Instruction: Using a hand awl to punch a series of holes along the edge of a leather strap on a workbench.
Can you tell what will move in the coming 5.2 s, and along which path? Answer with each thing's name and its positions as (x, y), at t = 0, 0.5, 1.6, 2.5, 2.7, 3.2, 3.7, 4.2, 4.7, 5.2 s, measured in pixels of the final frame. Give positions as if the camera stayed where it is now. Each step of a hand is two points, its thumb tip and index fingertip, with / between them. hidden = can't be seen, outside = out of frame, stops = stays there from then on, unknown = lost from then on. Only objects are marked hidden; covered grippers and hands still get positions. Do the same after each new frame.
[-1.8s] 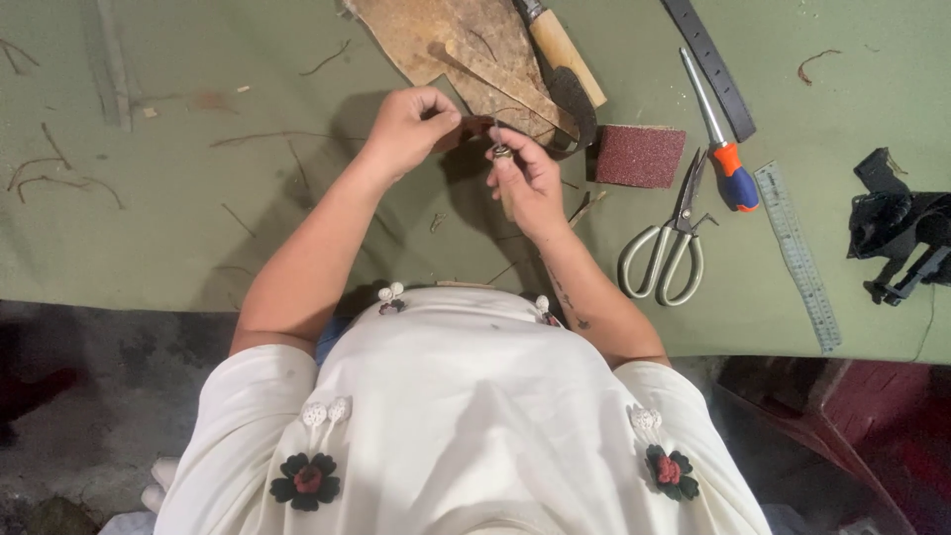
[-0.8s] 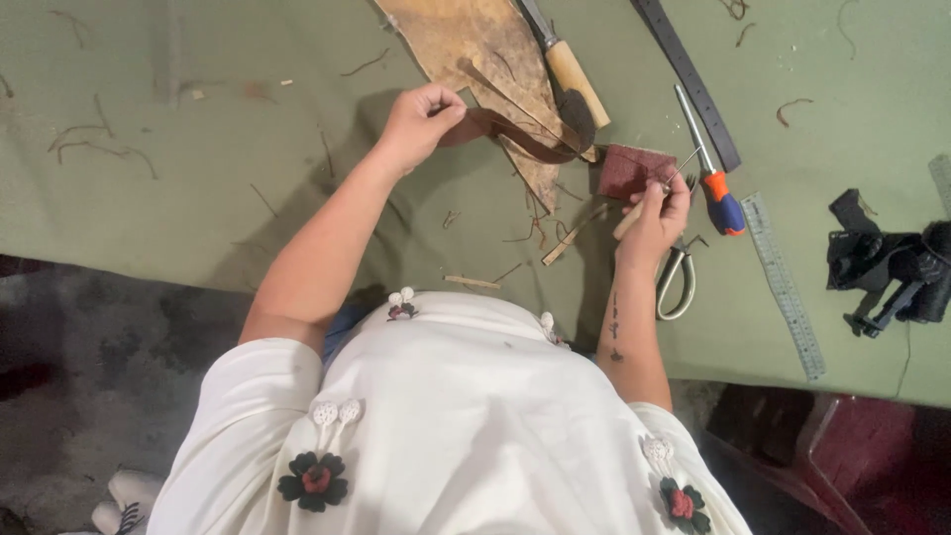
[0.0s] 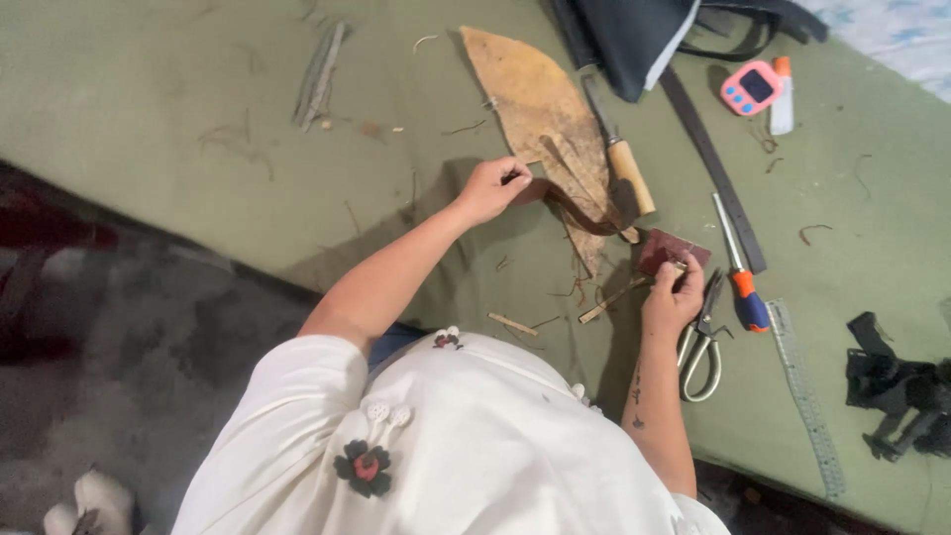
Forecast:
brown leather strap: (588, 223) (554, 175) (536, 173) (442, 176) (441, 176) (448, 167) (449, 168) (451, 169) (456, 169) (463, 173)
wooden-handled awl: (673, 270) (661, 279) (574, 252) (602, 241) (605, 243) (546, 245) stops
long brown thread: (576, 279) (580, 288) (590, 220) (562, 228) (562, 228) (573, 192) (574, 188) (575, 190) stops
left hand: (527, 181)/(531, 178) (478, 151)/(478, 144) (504, 195)/(516, 190) (495, 217)/(505, 206) (504, 214)/(502, 208) (524, 195)/(531, 179) (526, 197)/(532, 196) (527, 199)/(532, 198) (527, 201)/(530, 200) (539, 191)/(533, 200)
right hand: (672, 263)/(686, 253) (651, 269)/(684, 256) (549, 247)/(552, 231) (584, 230)/(596, 217) (591, 230)/(603, 217) (540, 249)/(549, 222) (533, 248)/(542, 222) stops

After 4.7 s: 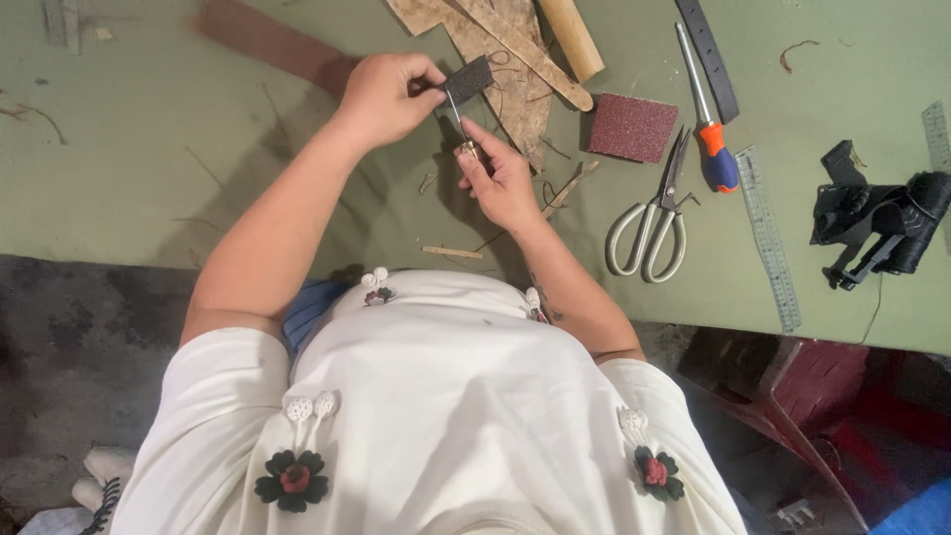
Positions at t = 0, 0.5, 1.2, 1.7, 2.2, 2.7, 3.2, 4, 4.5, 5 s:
brown leather strap: (330, 68) (340, 73) (357, 82) (328, 115) (323, 140) (382, 142) (310, 136) (374, 138) (364, 147) (363, 143)
wooden-handled awl: (468, 149) (471, 146) (472, 146) (473, 152) (463, 161) (468, 158) (469, 158) (476, 159) (476, 168) (481, 162)
long brown thread: (501, 62) (507, 66) (506, 66) (504, 78) (474, 85) (472, 79) (458, 91) (455, 82) (436, 80) (415, 77)
left hand: (441, 94)/(443, 92) (452, 78)/(447, 93) (458, 98)/(458, 99) (405, 114)/(409, 113) (431, 126)/(437, 119) (464, 96)/(463, 109) (454, 108)/(458, 75) (446, 31)/(451, 24) unknown
right hand: (463, 156)/(465, 120) (463, 152)/(465, 118) (470, 154)/(467, 122) (470, 159)/(469, 132) (455, 167)/(455, 146) (458, 165)/(455, 145) (457, 164)/(454, 145) (464, 165)/(460, 148) (456, 178)/(458, 154) (464, 168)/(461, 150)

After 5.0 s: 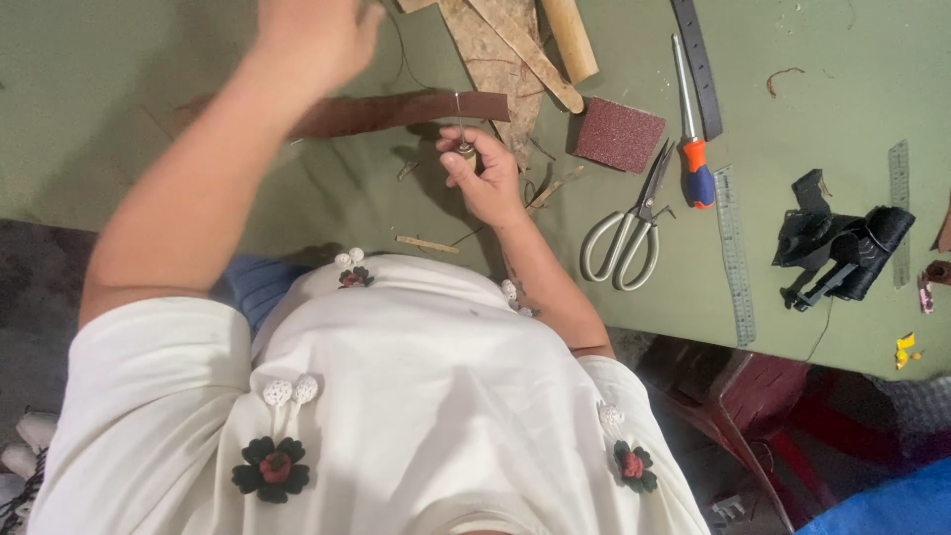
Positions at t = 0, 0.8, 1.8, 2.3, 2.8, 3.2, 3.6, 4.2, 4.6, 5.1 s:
brown leather strap: (342, 116) (338, 117) (318, 123) (291, 121) (288, 122) (298, 128) (321, 142) (346, 159) (347, 163) (340, 167)
long brown thread: (403, 52) (403, 47) (414, 44) (422, 39) (419, 43) (422, 42) (412, 52) (412, 52) (412, 52) (424, 60)
left hand: (388, 23)/(376, 8) (435, 113)/(448, 98) (462, 87)/(452, 92) (462, 87)/(445, 85) (459, 87)/(444, 83) (473, 96)/(458, 92) (437, 102)/(443, 69) (457, 121)/(464, 95) (453, 113)/(455, 115) (445, 99)/(446, 108)
right hand: (447, 155)/(446, 135) (462, 144)/(457, 118) (458, 145)/(462, 109) (457, 151)/(457, 119) (462, 153)/(462, 122) (458, 153)/(453, 129) (464, 147)/(461, 120) (463, 147)/(458, 125) (459, 147)/(458, 116) (455, 152)/(461, 117)

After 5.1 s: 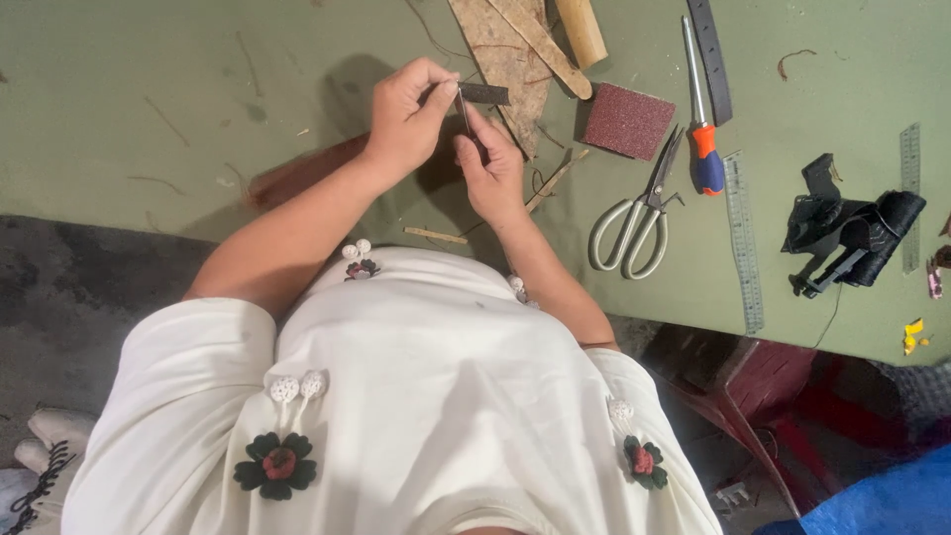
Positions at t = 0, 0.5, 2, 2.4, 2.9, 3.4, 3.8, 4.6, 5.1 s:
brown leather strap: (345, 155) (334, 155) (397, 167) (399, 161) (420, 147) (423, 143) (438, 120) (439, 123) (448, 98)
wooden-handled awl: (471, 134) (461, 129) (462, 132) (456, 133) (458, 136) (460, 135) (470, 129) (617, 151) (709, 189)
long brown thread: (432, 37) (436, 39) (427, 31) (427, 28) (504, 51) (504, 49) (517, 86) (543, 112) (523, 180)
right hand: (461, 138)/(466, 102) (459, 139)/(460, 88) (458, 142)/(456, 92) (455, 143)/(449, 92) (451, 143)/(452, 91) (453, 143)/(458, 93) (458, 137)/(460, 105) (639, 121)/(651, 94) (748, 153)/(758, 139)

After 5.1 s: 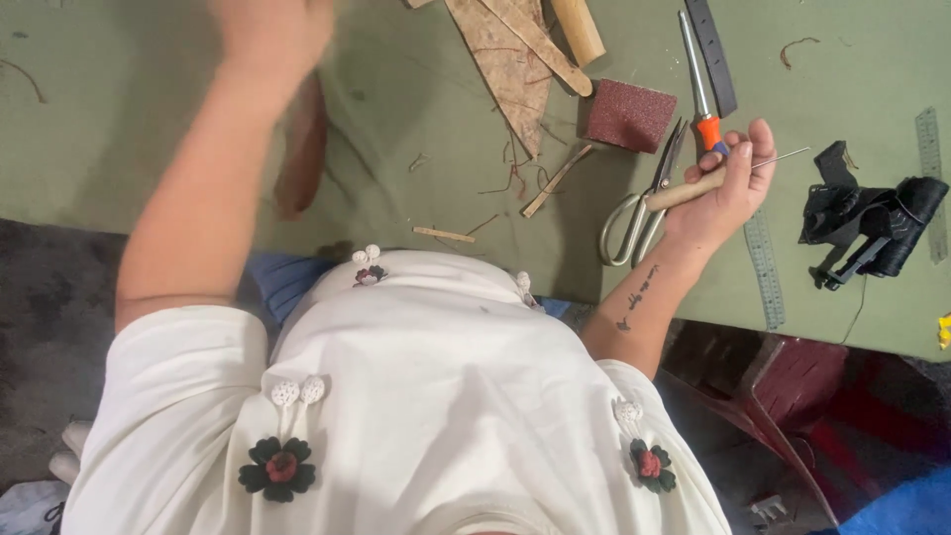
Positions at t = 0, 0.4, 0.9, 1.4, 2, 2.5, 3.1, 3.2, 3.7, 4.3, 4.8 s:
brown leather strap: (448, 107) (455, 86) (464, 58) (470, 50) (461, 50) (459, 51) (458, 49) (459, 48) (473, 38) (494, 33) (487, 45)
wooden-handled awl: (710, 181) (699, 186) (576, 133) (468, 145) (454, 142) (451, 142) (449, 139) (445, 139) (441, 141) (447, 140) (464, 140)
long brown thread: (513, 171) (472, 85) (491, 104) (491, 104) (491, 104) (491, 104) (491, 104) (491, 104) (491, 104) (491, 104) (497, 110)
right hand: (747, 144)/(757, 129) (739, 161)/(754, 145) (562, 137)/(581, 105) (464, 156)/(463, 123) (451, 153)/(446, 114) (451, 153)/(444, 116) (448, 151)/(437, 113) (446, 151)/(437, 115) (440, 150)/(432, 118) (447, 147)/(443, 115) (459, 148)/(455, 116)

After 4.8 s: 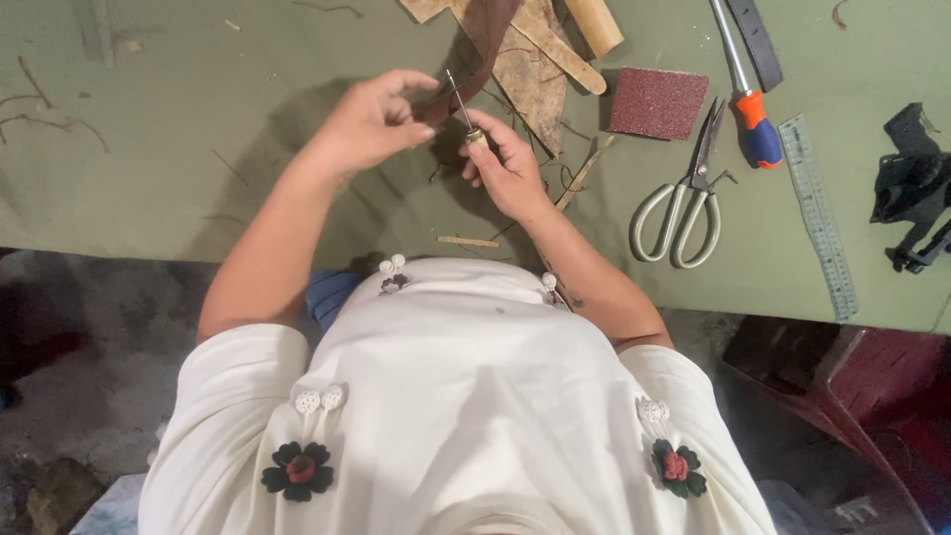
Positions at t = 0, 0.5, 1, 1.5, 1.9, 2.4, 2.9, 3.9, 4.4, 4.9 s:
brown leather strap: (490, 37) (486, 38) (477, 33) (476, 30) (486, 30) (484, 20) stops
wooden-handled awl: (475, 137) (467, 140) (459, 138) (458, 139) (462, 132) (459, 128) (457, 130) (460, 131) (462, 134) (474, 126)
long brown thread: (498, 104) (384, 91) (270, 77) (261, 72) (285, 69) (285, 69) (285, 69) (285, 69) (280, 69) (273, 66)
right hand: (471, 145)/(465, 113) (464, 147)/(458, 119) (457, 146)/(452, 121) (455, 147)/(451, 123) (457, 140)/(452, 116) (455, 134)/(452, 110) (451, 136)/(449, 112) (454, 143)/(451, 94) (455, 137)/(446, 109) (469, 125)/(460, 111)

